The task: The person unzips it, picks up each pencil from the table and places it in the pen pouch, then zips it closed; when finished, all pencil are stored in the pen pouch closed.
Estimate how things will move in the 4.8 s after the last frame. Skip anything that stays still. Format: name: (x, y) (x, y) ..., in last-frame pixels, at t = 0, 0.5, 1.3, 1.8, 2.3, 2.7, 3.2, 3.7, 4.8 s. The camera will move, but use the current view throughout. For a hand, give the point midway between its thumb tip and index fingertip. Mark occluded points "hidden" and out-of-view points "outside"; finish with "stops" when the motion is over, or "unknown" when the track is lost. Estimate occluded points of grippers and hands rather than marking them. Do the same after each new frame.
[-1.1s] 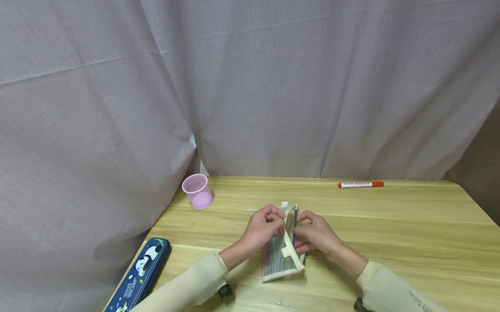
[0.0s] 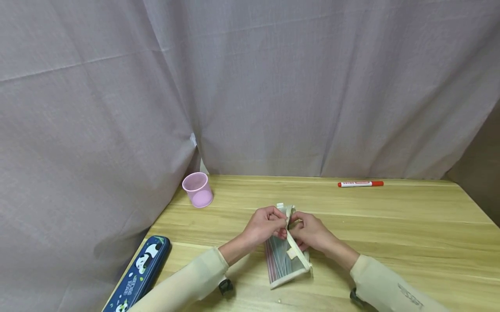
translucent mesh pen pouch with cream zipper: (285, 249) (285, 249) (286, 244) (287, 241) (283, 237) (282, 234) (281, 233) (283, 228) (282, 226)
left hand: (294, 222) (293, 222) (293, 219) (297, 215) (295, 225) (301, 254) (306, 256) (300, 251) (299, 248)
right hand: (295, 228) (299, 224) (320, 252) (311, 250) (309, 247) (309, 246) (307, 251) (306, 252) (307, 243)

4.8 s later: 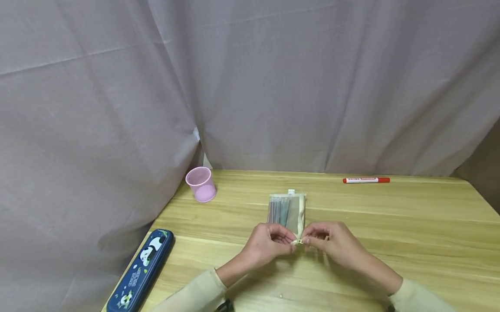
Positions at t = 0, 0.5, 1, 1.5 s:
translucent mesh pen pouch with cream zipper: (285, 222) (285, 221) (293, 219) (301, 221)
right hand: (310, 239) (313, 236) (323, 220) (335, 205)

